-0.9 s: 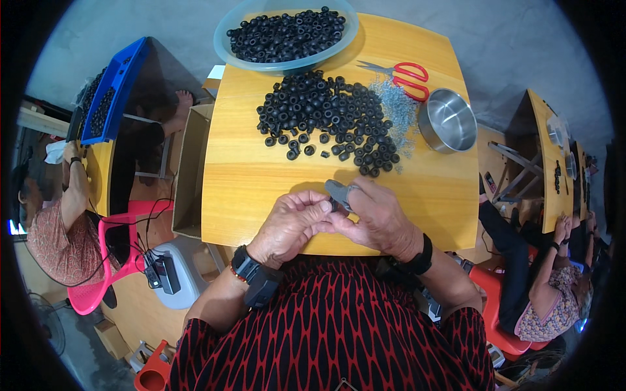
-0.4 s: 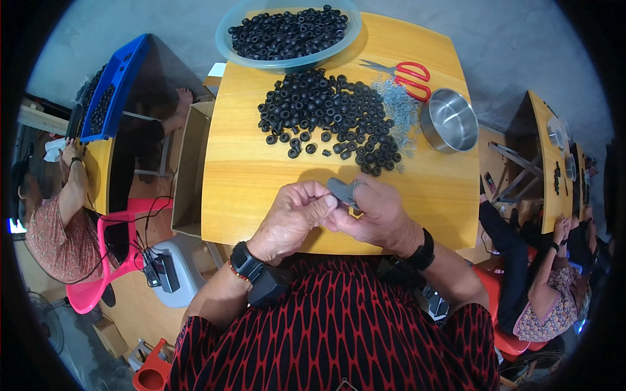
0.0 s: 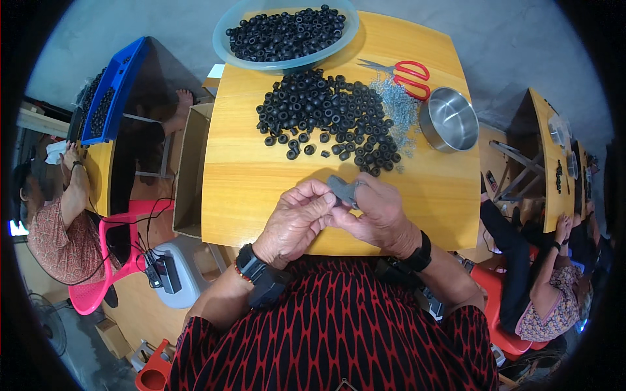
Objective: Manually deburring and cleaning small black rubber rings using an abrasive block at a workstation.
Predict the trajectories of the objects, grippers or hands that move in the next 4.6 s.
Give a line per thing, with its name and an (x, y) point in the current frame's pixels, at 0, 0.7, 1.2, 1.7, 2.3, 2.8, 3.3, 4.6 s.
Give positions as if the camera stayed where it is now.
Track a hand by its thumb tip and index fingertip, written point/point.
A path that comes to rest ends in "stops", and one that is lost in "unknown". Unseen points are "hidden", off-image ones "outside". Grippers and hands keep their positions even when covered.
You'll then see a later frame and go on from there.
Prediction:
left hand: (329, 197)/(335, 194) (318, 196)/(325, 191) (322, 190)/(326, 190) (322, 195)/(325, 194) (319, 191)/(324, 197) (324, 189)/(326, 194) (325, 192)/(327, 196) (177, 172)/(172, 170)
right hand: (335, 212)/(349, 199) (332, 206)/(336, 185) (331, 205)/(334, 187) (330, 212)/(345, 195) (327, 204)/(342, 194) (328, 203)/(344, 192) (328, 206)/(344, 194) (384, 185)/(389, 169)

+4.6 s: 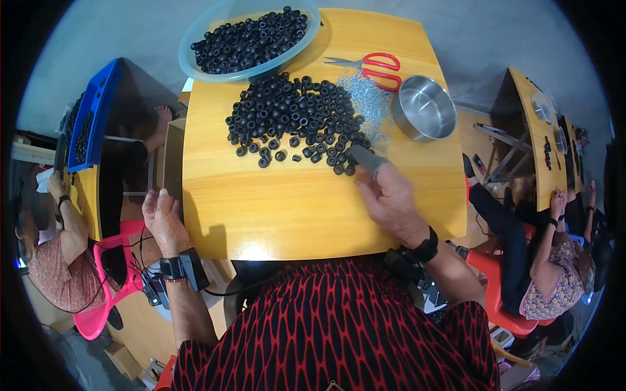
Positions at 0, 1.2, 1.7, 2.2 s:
small black rubber ring: (350, 170) (333, 199) (309, 192) (309, 192)
left hand: (160, 191)/(155, 188) (328, 196)/(331, 192) (308, 190)/(308, 189) (308, 193)/(307, 190)
right hand: (361, 182)/(364, 166) (342, 209)/(347, 193) (411, 168)/(407, 151) (413, 166)/(411, 148)

